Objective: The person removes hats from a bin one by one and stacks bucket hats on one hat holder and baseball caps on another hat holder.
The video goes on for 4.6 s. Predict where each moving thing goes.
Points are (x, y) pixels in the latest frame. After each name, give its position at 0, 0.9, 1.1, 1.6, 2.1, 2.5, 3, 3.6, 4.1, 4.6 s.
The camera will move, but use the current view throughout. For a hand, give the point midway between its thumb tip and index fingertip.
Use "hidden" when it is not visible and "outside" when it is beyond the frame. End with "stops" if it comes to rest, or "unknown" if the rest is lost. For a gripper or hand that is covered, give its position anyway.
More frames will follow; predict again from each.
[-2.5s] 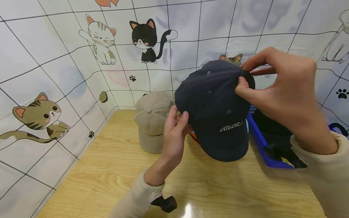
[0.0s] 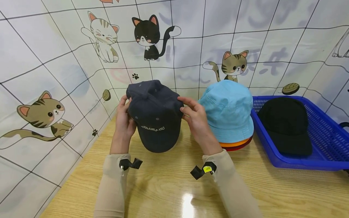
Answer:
left hand: (134, 96) (139, 101) (138, 101) (137, 98) (137, 98) (140, 100) (141, 102) (139, 100) (141, 102) (142, 104)
right hand: (181, 103) (180, 107) (180, 108) (181, 106) (184, 106) (183, 108) (182, 110) (182, 108) (182, 110) (181, 112)

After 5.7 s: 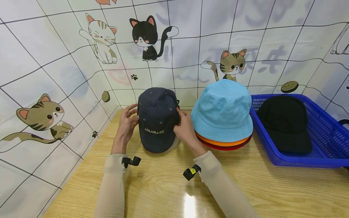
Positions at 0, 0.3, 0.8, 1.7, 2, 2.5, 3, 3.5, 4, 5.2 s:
navy Colorado baseball cap: (158, 119) (157, 120) (157, 118) (157, 108) (157, 106) (158, 99) (155, 104) (155, 111) (156, 117) (158, 121)
left hand: (140, 110) (141, 111) (140, 112) (134, 102) (135, 103) (139, 99) (139, 104) (139, 114) (139, 121) (143, 123)
right hand: (180, 117) (179, 117) (179, 116) (178, 106) (179, 107) (181, 102) (176, 110) (175, 114) (174, 124) (175, 132)

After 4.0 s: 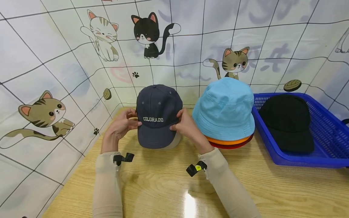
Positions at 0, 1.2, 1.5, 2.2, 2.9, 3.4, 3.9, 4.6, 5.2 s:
left hand: (141, 119) (144, 121) (144, 121) (132, 100) (199, 125) (264, 171) (279, 143) (280, 138) (280, 138)
right hand: (176, 122) (177, 130) (177, 130) (175, 123) (235, 110) (279, 93) (293, 91) (296, 97) (305, 94)

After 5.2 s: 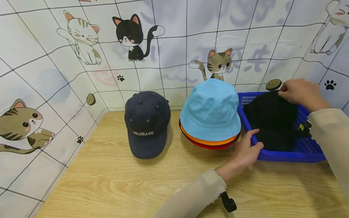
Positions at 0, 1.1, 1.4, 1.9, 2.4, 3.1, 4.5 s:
plain black baseball cap: (272, 118) (278, 101) (283, 97) (288, 93) (274, 108) (224, 124) (154, 120)
left hand: (264, 136) (265, 136) (264, 135) (270, 125) (256, 113) (194, 100) (131, 96)
right hand: (284, 93) (306, 73) (311, 69) (323, 57) (316, 62) (260, 100) (185, 104)

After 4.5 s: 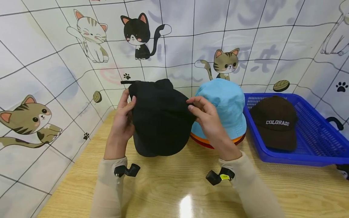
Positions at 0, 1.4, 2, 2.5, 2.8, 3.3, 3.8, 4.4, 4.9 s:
plain black baseball cap: (161, 117) (150, 114) (150, 110) (149, 108) (150, 109) (149, 109) (148, 110) (149, 114) (149, 117)
left hand: (138, 94) (126, 95) (127, 97) (126, 96) (126, 98) (129, 107) (127, 112) (128, 119) (129, 122)
right hand: (191, 103) (174, 103) (175, 103) (174, 105) (173, 109) (172, 109) (171, 116) (169, 123) (170, 125)

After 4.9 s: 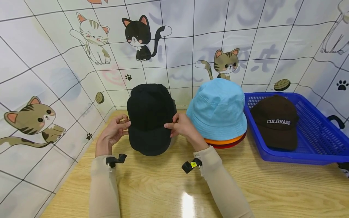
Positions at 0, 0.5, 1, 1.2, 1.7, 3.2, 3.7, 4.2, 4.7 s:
left hand: (131, 122) (132, 124) (132, 123) (132, 122) (132, 115) (135, 100) (135, 104) (135, 108) (133, 107)
right hand: (171, 125) (171, 128) (171, 127) (172, 126) (174, 115) (173, 97) (175, 103) (175, 104) (176, 106)

